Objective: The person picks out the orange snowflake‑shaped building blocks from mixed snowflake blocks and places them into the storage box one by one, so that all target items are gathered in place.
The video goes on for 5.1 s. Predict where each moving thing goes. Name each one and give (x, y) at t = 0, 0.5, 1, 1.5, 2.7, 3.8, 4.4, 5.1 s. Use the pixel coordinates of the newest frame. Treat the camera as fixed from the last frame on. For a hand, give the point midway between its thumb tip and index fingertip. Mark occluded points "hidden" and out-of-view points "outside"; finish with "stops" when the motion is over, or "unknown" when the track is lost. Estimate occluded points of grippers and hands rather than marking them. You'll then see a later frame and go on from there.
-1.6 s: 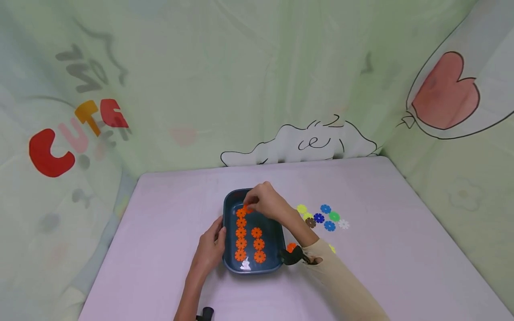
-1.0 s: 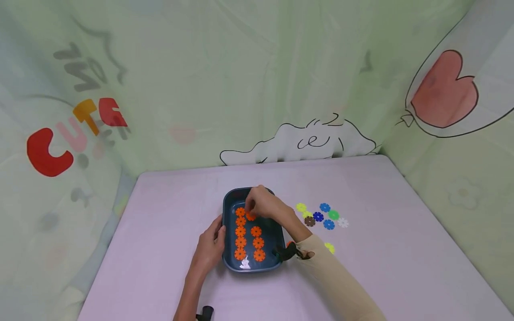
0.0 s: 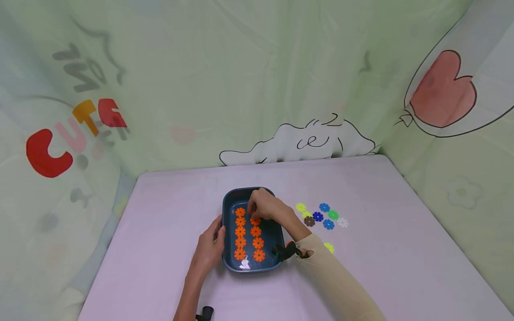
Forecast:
right hand: (262, 217) (262, 214) (262, 203) (279, 191) (307, 234) (301, 248) (302, 247) (307, 235)

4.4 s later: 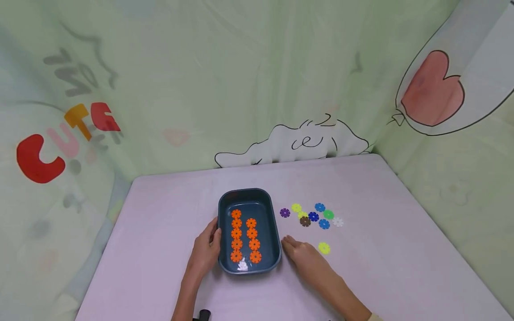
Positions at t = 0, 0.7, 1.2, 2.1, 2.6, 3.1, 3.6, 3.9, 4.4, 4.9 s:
orange snowflake block: hidden hidden (280, 211) (257, 185) (246, 185) (240, 194) (242, 202) (245, 207) (247, 211) (249, 212)
right hand: (298, 247) (303, 235) (294, 214) (270, 187) (259, 184) (251, 191) (253, 198) (254, 201) (256, 205) (258, 205)

